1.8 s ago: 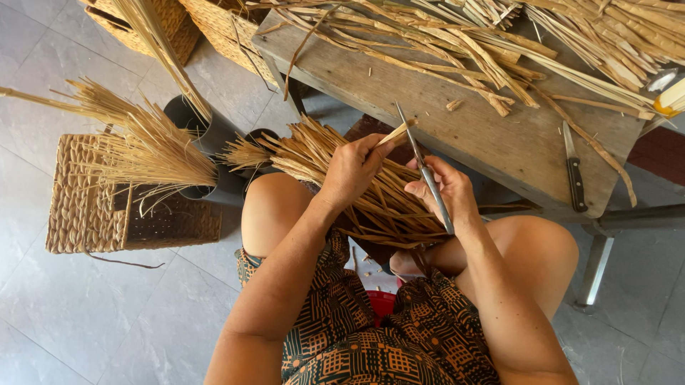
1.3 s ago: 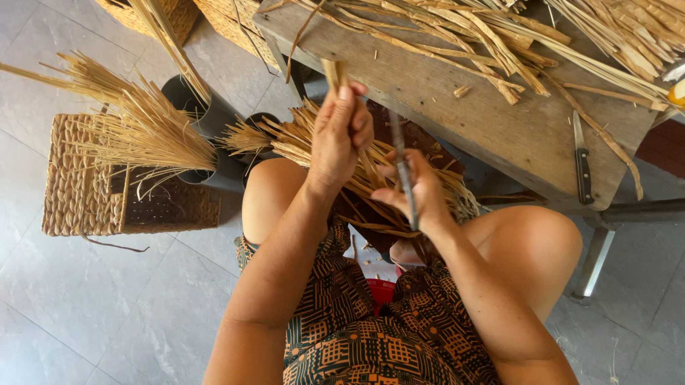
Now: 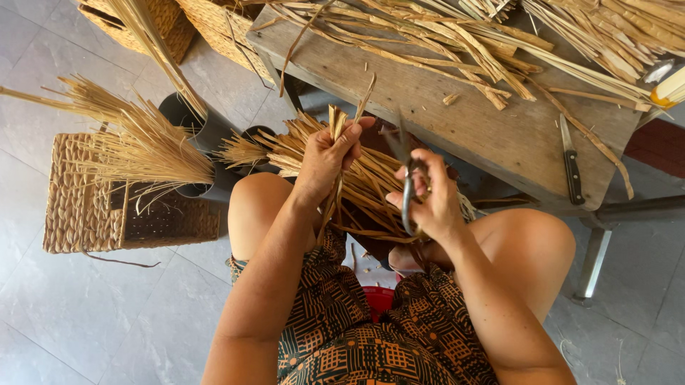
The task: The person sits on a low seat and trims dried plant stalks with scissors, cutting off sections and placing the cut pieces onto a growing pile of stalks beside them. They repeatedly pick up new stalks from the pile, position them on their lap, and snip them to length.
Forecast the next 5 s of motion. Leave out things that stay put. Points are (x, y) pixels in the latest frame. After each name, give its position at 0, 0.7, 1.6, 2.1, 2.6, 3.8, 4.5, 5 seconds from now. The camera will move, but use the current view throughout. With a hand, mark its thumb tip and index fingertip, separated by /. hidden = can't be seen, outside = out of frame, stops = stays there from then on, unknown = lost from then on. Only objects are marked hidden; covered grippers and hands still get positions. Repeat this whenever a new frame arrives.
metal scissors: (408, 176) (423, 160) (457, 148) (583, 133) (582, 104) (433, 144) (446, 130) (449, 130)
dried plant stalk: (337, 171) (349, 154) (412, 175) (422, 144) (435, 49) hidden hidden hidden
dried plant stalk: hidden hidden hidden hidden hidden (369, 112) (416, 132) (415, 120)
left hand: (358, 127)/(371, 122) (373, 144)/(378, 126) (414, 183)/(411, 173) (362, 163)/(372, 148) (342, 16)/(328, 22) (380, 127)/(378, 129) (352, 197)/(353, 191) (359, 156)/(346, 148)
right hand: (387, 190)/(406, 157) (406, 179)/(412, 155) (438, 169)/(451, 139) (544, 142)/(576, 116) (554, 101)/(580, 98) (414, 163)/(422, 145) (427, 150)/(442, 127) (430, 151)/(447, 126)

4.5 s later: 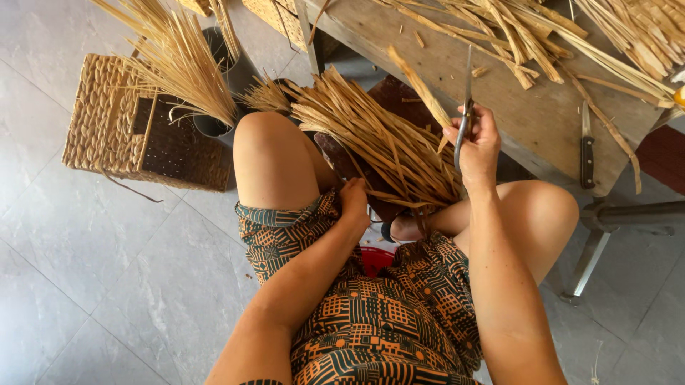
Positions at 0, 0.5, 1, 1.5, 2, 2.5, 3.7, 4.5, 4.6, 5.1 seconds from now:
metal scissors: (467, 112) (471, 111) (411, 159) (512, 136) (489, 145) (488, 141) (446, 167) (476, 155) (418, 186) (326, 246)
dried plant stalk: (437, 110) (438, 96) (383, 95) (435, 146) (436, 148) (407, 169) (410, 169) (368, 164) (356, 199) (365, 171)
dried plant stalk: hidden (357, 88) (355, 82) (350, 72) stops
left hand: (363, 169)/(364, 165) (376, 128)/(364, 120) (369, 55)/(379, 47) (423, 146)/(440, 135) (432, 154)/(433, 141) (413, 132)/(422, 135) (419, 132)/(422, 140) (290, 71)/(316, 66) (356, 87)/(370, 87) (383, 105)/(388, 92)
right hand: (445, 130)/(463, 109) (448, 130)/(469, 106) (405, 167)/(417, 145) (451, 149)/(489, 122) (436, 154)/(476, 125) (435, 174)/(482, 125) (418, 188)/(434, 164) (463, 167)/(489, 147) (420, 189)/(439, 172) (336, 249)/(329, 229)

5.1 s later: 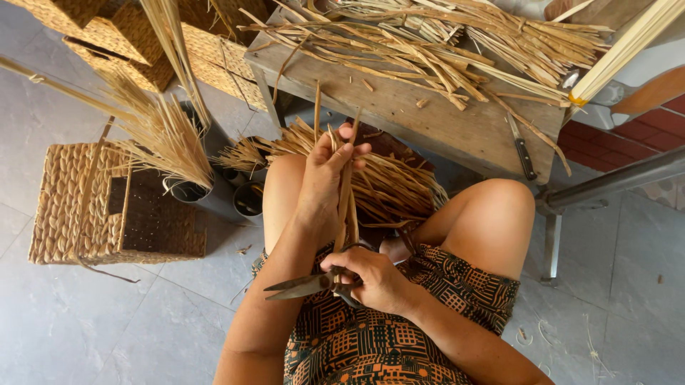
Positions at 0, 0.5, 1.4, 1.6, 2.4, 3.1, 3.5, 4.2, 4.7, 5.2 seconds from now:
metal scissors: (324, 281) (437, 198) (417, 200) (422, 188) (555, 76) (521, 124) (517, 124) (496, 115) (444, 121) (441, 124)
dried plant stalk: (346, 203) (345, 214) (387, 210) (404, 199) (468, 17) hidden hidden hidden hidden hidden
dried plant stalk: (317, 115) (317, 115) (317, 115) (317, 115) (317, 115) (317, 115) (317, 115) (354, 138) (400, 148) (400, 152)
left hand: (348, 143)/(350, 132) (362, 164)/(368, 157) (403, 185)/(413, 170) (402, 205)/(410, 168) (311, 52)/(299, 4) (244, 238)/(242, 233) (305, 120)/(300, 108) (350, 107)/(357, 104) (391, 167)/(395, 158) (396, 168)/(401, 160)
right hand: (334, 282)/(325, 263) (416, 219)/(427, 185) (390, 221)/(406, 196) (394, 204)/(405, 190) (528, 74)/(550, 61) (506, 125)/(511, 117) (498, 127)/(505, 117) (476, 127)/(486, 108) (415, 146)/(437, 114) (411, 157)/(425, 123)

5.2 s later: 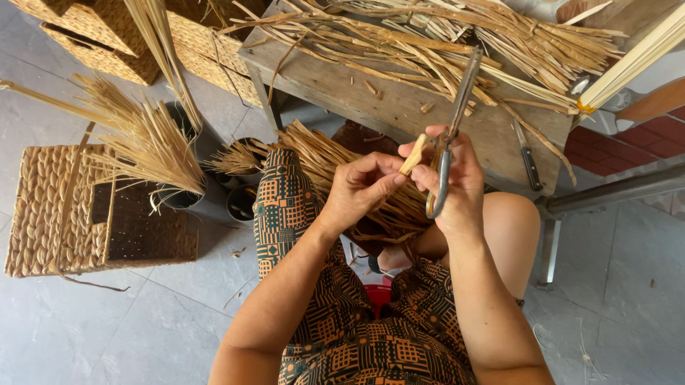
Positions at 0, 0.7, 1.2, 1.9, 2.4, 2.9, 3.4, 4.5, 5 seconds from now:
metal scissors: (449, 134) (415, 179) (403, 181) (389, 194) (497, 177) (364, 228) (420, 214) (526, 189) (632, 131)
dried plant stalk: (408, 166) (384, 175) (387, 182) (372, 182) (369, 206) (380, 216) (374, 221) (441, 200) (625, 69)
left hand: (400, 177)/(405, 168) (384, 156)/(390, 153) (388, 160)/(392, 164) (357, 145)/(364, 150) (230, 126)/(242, 121) (388, 175)/(402, 165) (385, 172)/(382, 167) (402, 213)/(416, 173) (304, 119)/(274, 93)
right hand: (416, 167)/(433, 132) (395, 205)/(412, 164) (384, 209)/(401, 173) (367, 213)/(378, 184) (479, 189)/(501, 169) (380, 225)/(378, 206) (400, 234)/(411, 199) (496, 190)/(522, 173) (657, 102)/(655, 101)

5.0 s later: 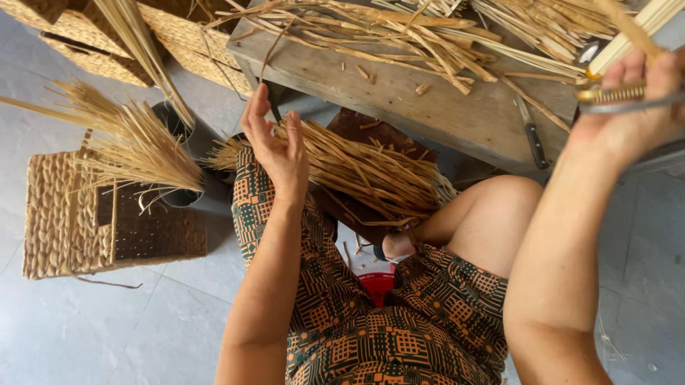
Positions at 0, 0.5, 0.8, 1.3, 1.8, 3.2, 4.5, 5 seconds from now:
metal scissors: (648, 98) (494, 74) (391, 145) (420, 146) (384, 227) (433, 153) (399, 173) (404, 175)
dried plant stalk: (634, 30) (474, 36) stops
dried plant stalk: hidden hidden hidden (387, 154) (356, 150) (391, 187) (386, 194) (383, 188)
left hand: (295, 111)/(262, 86) (310, 124)/(298, 106) (325, 128)/(322, 116) (366, 147)/(372, 159) (350, 124)/(348, 108) (395, 173)/(396, 159) (383, 151)/(383, 153) (377, 147)/(379, 149)
right hand: (675, 64)/(673, 63) (478, 69)/(493, 62) (395, 163)/(397, 142) (415, 169)/(424, 148) (391, 245)/(392, 225) (403, 166)/(424, 143) (380, 199)/(397, 164) (379, 207)/(395, 175)

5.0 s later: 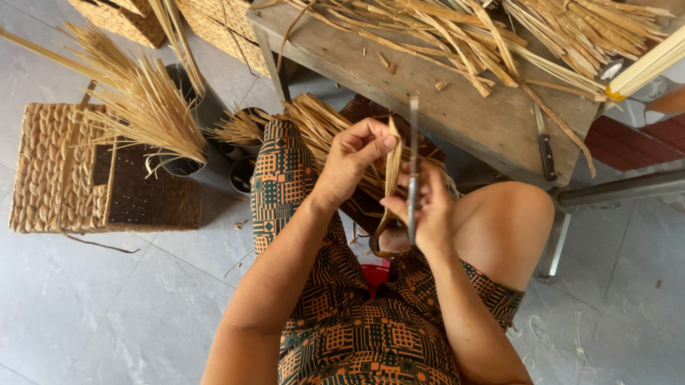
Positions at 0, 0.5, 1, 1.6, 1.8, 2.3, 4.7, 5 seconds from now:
metal scissors: (413, 171) (440, 167) (340, 235) (441, 187) (448, 192) (496, 191) (601, 84) (551, 119)
dried plant stalk: (391, 182) (355, 170) (359, 208) (332, 191) (332, 190) (334, 178) (551, 34) hidden
left hand: (391, 139)/(392, 141) (238, 98)/(249, 96) (389, 159)/(404, 156) (352, 140)/(367, 131) (357, 153)/(371, 149) (356, 164)/(370, 163) unknown
right hand: (383, 200)/(403, 170) (435, 189)/(453, 164) (356, 238)/(351, 216) (421, 213)/(433, 177) (445, 213)/(435, 183) (484, 211)/(480, 178) (575, 75)/(580, 73) (526, 118)/(532, 113)

